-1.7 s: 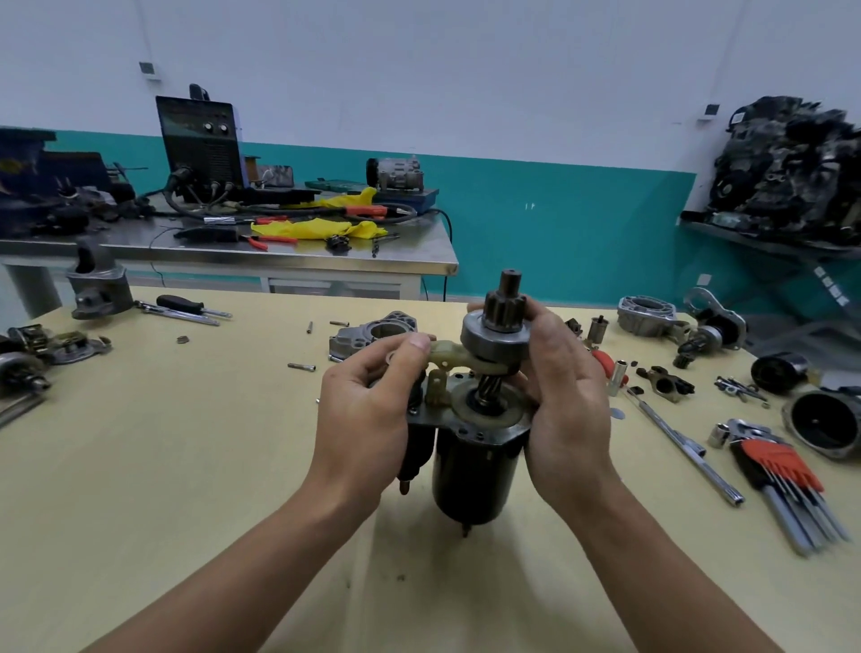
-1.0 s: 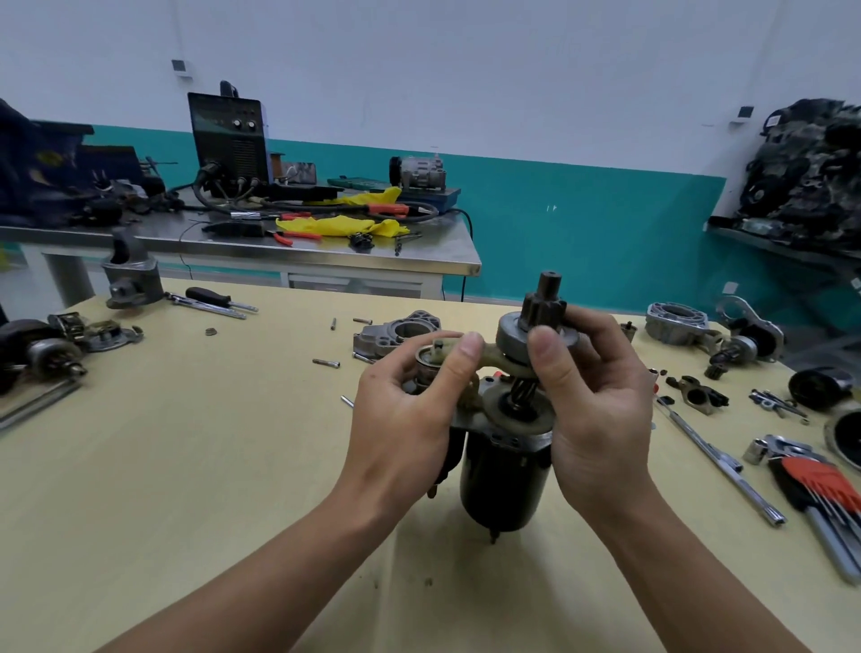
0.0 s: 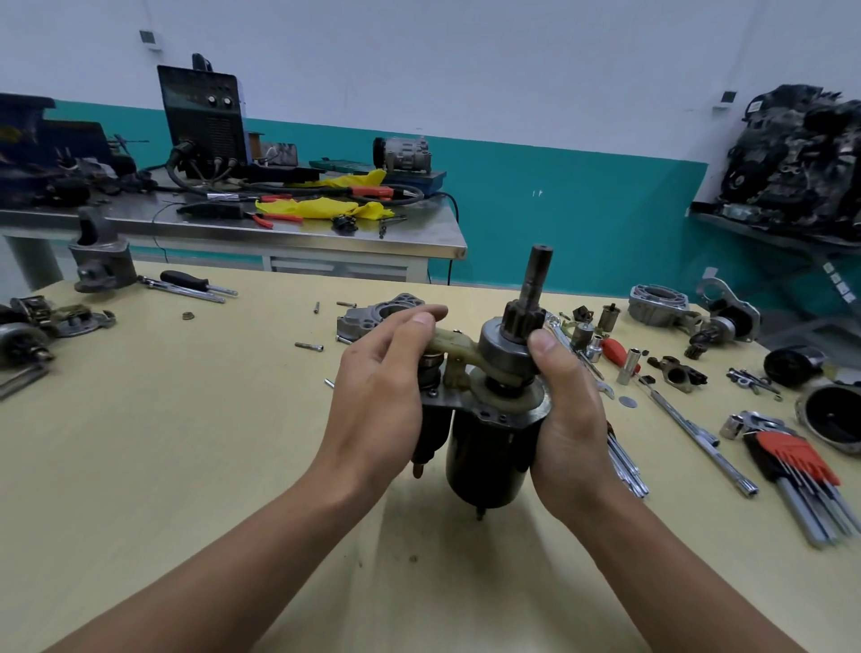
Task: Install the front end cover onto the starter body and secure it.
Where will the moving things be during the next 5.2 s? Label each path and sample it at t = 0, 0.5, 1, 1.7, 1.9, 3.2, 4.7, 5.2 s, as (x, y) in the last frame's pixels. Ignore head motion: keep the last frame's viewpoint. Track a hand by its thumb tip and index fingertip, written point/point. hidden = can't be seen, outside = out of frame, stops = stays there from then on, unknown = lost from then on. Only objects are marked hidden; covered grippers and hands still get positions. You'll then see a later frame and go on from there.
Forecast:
grey metal front end cover: (373, 316) (373, 316) (373, 316) (373, 316) (373, 316) (451, 171) (517, 331) (515, 354)
left hand: (422, 311)/(459, 306) (419, 309)/(464, 330) (426, 330)/(454, 313) (450, 314)/(467, 345) (451, 325)/(462, 359) (491, 152)/(491, 146) (574, 368)/(554, 296) (539, 321)/(514, 207)
right hand: (527, 338)/(481, 339) (539, 315)/(460, 314) (535, 333)/(472, 341) (549, 335)/(479, 348) (546, 333)/(476, 346) (555, 341)/(488, 354) (546, 353)/(483, 338) (572, 322)/(481, 322)

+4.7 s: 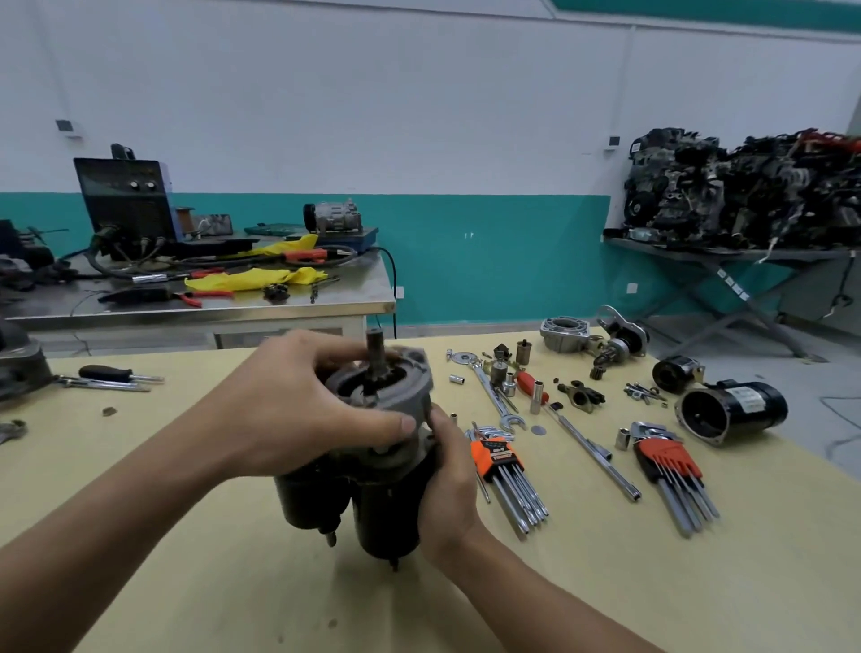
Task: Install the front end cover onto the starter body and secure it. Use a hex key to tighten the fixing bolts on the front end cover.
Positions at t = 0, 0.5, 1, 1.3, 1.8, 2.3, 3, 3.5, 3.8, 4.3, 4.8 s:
black starter motor body: (377, 501) (382, 495) (383, 499) (376, 500) (380, 503) (385, 506) (377, 502) (348, 495) (288, 491) (243, 486) (227, 489)
grey metal front end cover: (383, 401) (381, 422) (377, 424) (371, 429) (378, 428) (386, 426) (374, 430) (352, 420) (288, 420) (232, 413) (218, 415)
steel fixing bolt: hidden hidden hidden hidden hidden hidden hidden hidden hidden (316, 457) (311, 427)
left hand: (416, 431)/(414, 366) (382, 398)/(371, 300) (307, 402)/(344, 404) (306, 409)/(339, 414) (307, 396)/(334, 409) (322, 412)/(338, 431) (302, 403)/(335, 415) (281, 392)/(303, 422) (211, 390)/(232, 424) (141, 392)/(193, 397) (125, 392)/(181, 402)
right hand: (430, 409)/(382, 401) (432, 385)/(372, 389) (440, 386)/(378, 384) (431, 387)/(368, 382) (434, 396)/(376, 387) (452, 387)/(382, 381) (427, 388)/(374, 382) (401, 386)/(343, 381) (338, 382)/(291, 393) (323, 442)/(328, 441) (318, 436)/(322, 425)

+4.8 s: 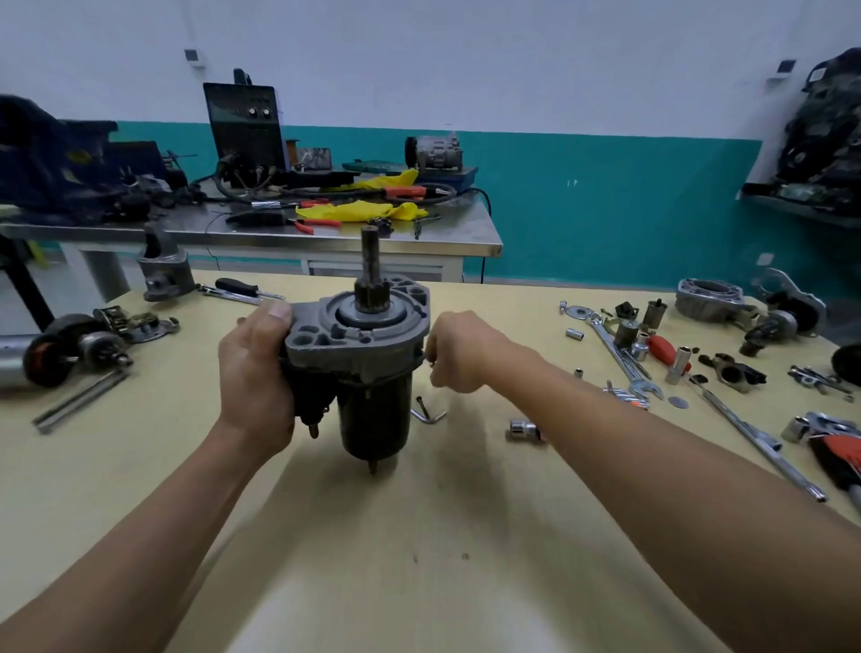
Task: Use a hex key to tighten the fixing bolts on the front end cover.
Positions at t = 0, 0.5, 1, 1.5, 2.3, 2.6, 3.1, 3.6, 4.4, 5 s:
grey metal front end cover: (359, 333) (376, 336) (374, 342) (370, 339) (372, 341) (369, 343) (380, 343) (376, 345) (354, 330) (336, 336)
steel fixing bolt: (430, 361) (398, 294) (380, 301) (377, 321) hidden hidden (384, 333) (360, 331) (331, 327) (290, 327)
left hand: (286, 295)/(323, 316) (310, 301)/(327, 339) (322, 303)/(334, 339) (319, 304)/(335, 339) (316, 305)/(335, 339) (320, 306)/(332, 342) (319, 307)/(331, 344) (320, 304)/(329, 345) (279, 301)/(324, 323) (272, 302)/(333, 324)
right hand: (437, 371)/(439, 361) (398, 294)/(397, 253) (386, 304)/(380, 277) (380, 323)/(375, 302) (367, 310)/(365, 320) (373, 320)/(377, 319) (390, 326)/(397, 328) (370, 313)/(399, 316) (431, 207)/(485, 256) (447, 354)/(444, 339)

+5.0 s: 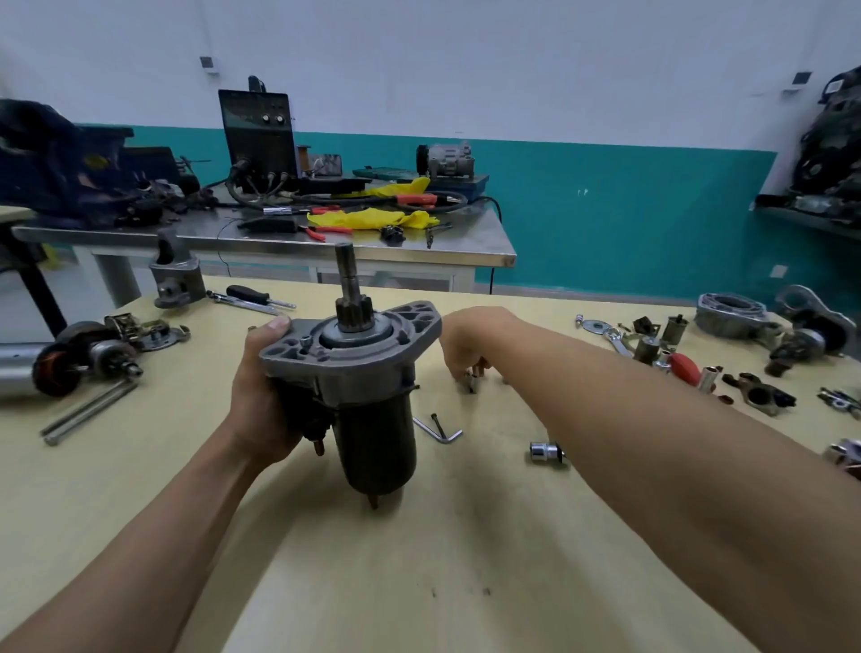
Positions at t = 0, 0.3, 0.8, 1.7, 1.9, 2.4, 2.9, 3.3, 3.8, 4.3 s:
black starter motor body: (366, 434) (376, 444) (382, 445) (381, 447) (380, 444) (356, 441) (329, 445) (349, 465) stops
grey metal front end cover: (352, 353) (372, 357) (377, 359) (374, 357) (369, 357) (350, 352) (323, 356) (357, 373) (354, 373) (348, 369)
steel fixing bolt: (305, 343) (325, 353) (333, 352) (334, 351) (329, 350) (304, 346) (270, 348) (303, 366) stops
steel fixing bolt: (471, 382) (458, 367) (438, 320) (431, 343) (422, 354) (403, 346) (371, 350) (407, 381) (405, 382) (401, 371)
steel fixing bolt: hidden hidden hidden hidden hidden hidden hidden (424, 225) (389, 298) (387, 314)
left hand: (287, 316)/(350, 340) (302, 318)/(364, 342) (307, 317)/(380, 334) (306, 318)/(378, 333) (304, 318)/(374, 333) (284, 311)/(356, 332) (257, 314)/(331, 335) (288, 319)/(320, 356) (288, 321)/(322, 356) (285, 318)/(335, 355)
right hand: (461, 369)/(458, 353) (443, 344)/(445, 334) (442, 310)/(434, 288) (438, 338)/(425, 324) (431, 349)/(420, 363) (464, 300)/(431, 283) (406, 376)/(401, 386) (423, 230)/(416, 190) (388, 304)/(370, 271) (394, 311)/(377, 305)

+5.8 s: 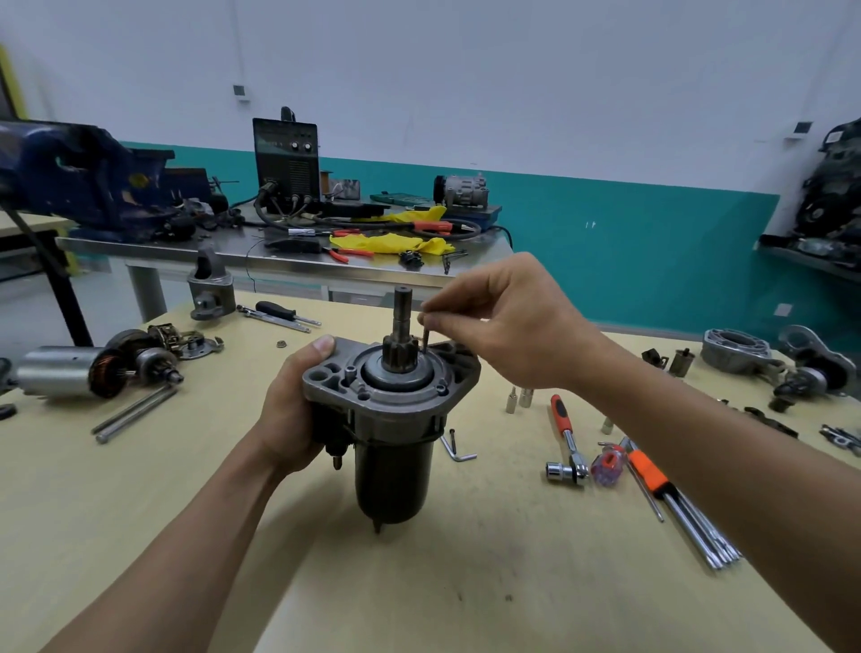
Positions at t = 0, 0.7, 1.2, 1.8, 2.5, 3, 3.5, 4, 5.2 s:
black starter motor body: (387, 469) (396, 482) (397, 482) (345, 443) (338, 440) (346, 440) (370, 461) stops
grey metal front end cover: (393, 385) (410, 400) (413, 400) (334, 363) (325, 364) (345, 362) (383, 383) stops
steel fixing bolt: (350, 376) (369, 393) (372, 393) (291, 361) (279, 361) (301, 360) (339, 380) stops
steel fixing bolt: (441, 388) (465, 415) (467, 413) (379, 360) (368, 361) (391, 362) (431, 400) (431, 397) (428, 404)
steel fixing bolt: (425, 335) (446, 345) (450, 349) (460, 328) (448, 389) (448, 389) hidden hidden hidden
short steel bolt: hidden (391, 334) (391, 334) hidden hidden hidden (421, 326) hidden hidden
left hand: (331, 336)/(386, 360) (353, 337)/(396, 365) (349, 339)/(397, 368) (276, 332)/(342, 346) (268, 333)/(322, 351) (286, 324)/(339, 349) (324, 331)/(354, 362) (323, 331)/(357, 357) (328, 329)/(361, 364)
right hand: (429, 317)/(416, 307) (456, 344)/(444, 333) (462, 348)/(452, 338) (465, 302)/(460, 299) (395, 331)/(389, 323) (385, 338)/(384, 339) (425, 314)/(411, 302) (403, 340)/(388, 322) (414, 332)/(417, 336)

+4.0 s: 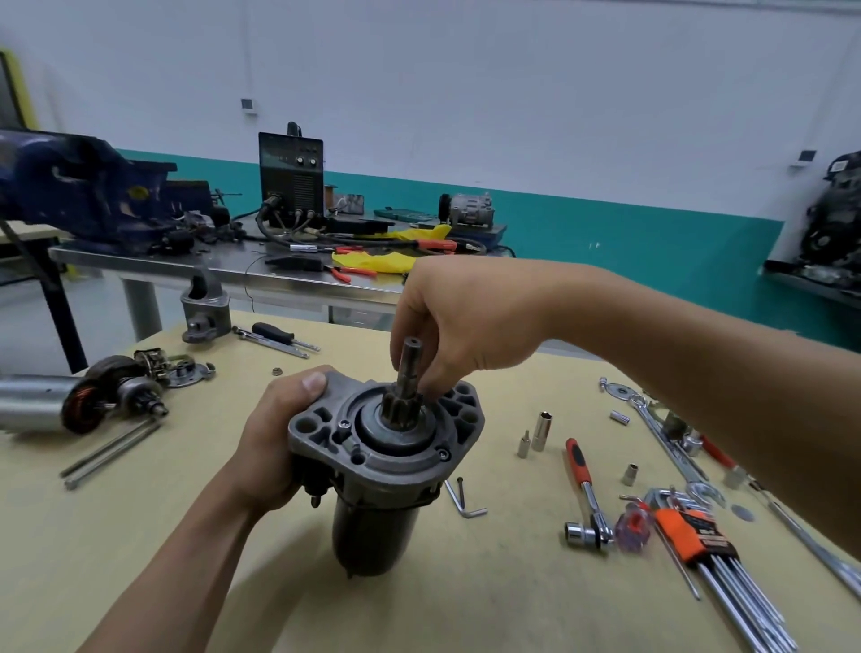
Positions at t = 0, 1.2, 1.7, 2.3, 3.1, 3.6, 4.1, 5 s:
black starter motor body: (370, 529) (373, 532) (377, 554) (378, 558) (374, 557) (376, 545) (370, 529) (374, 528)
grey metal front end cover: (387, 434) (386, 440) (424, 472) (433, 476) (432, 473) (413, 456) (394, 440) (396, 450)
steel fixing bolt: (342, 429) (337, 434) (383, 473) (392, 478) (394, 473) (372, 453) (358, 434) (362, 439)
steel fixing bolt: (443, 454) (439, 461) (484, 509) (493, 514) (491, 511) (472, 486) (458, 451) (465, 445)
short steel bolt: hidden hidden (462, 399) (454, 416) (446, 419) hidden hidden hidden
left hand: (323, 375)/(360, 407) (328, 374)/(364, 414) (364, 391)/(383, 424) (372, 394)/(387, 428) (372, 392)/(386, 427) (351, 384)/(362, 423) (325, 380)/(346, 415) (329, 375)/(352, 404)
right hand: (413, 391)/(396, 369) (426, 383)/(428, 385) (465, 387)/(455, 388) (463, 400)/(450, 404) (445, 415)/(438, 450) (421, 402)/(418, 430) (314, 368)/(361, 379) (338, 433)/(380, 420)

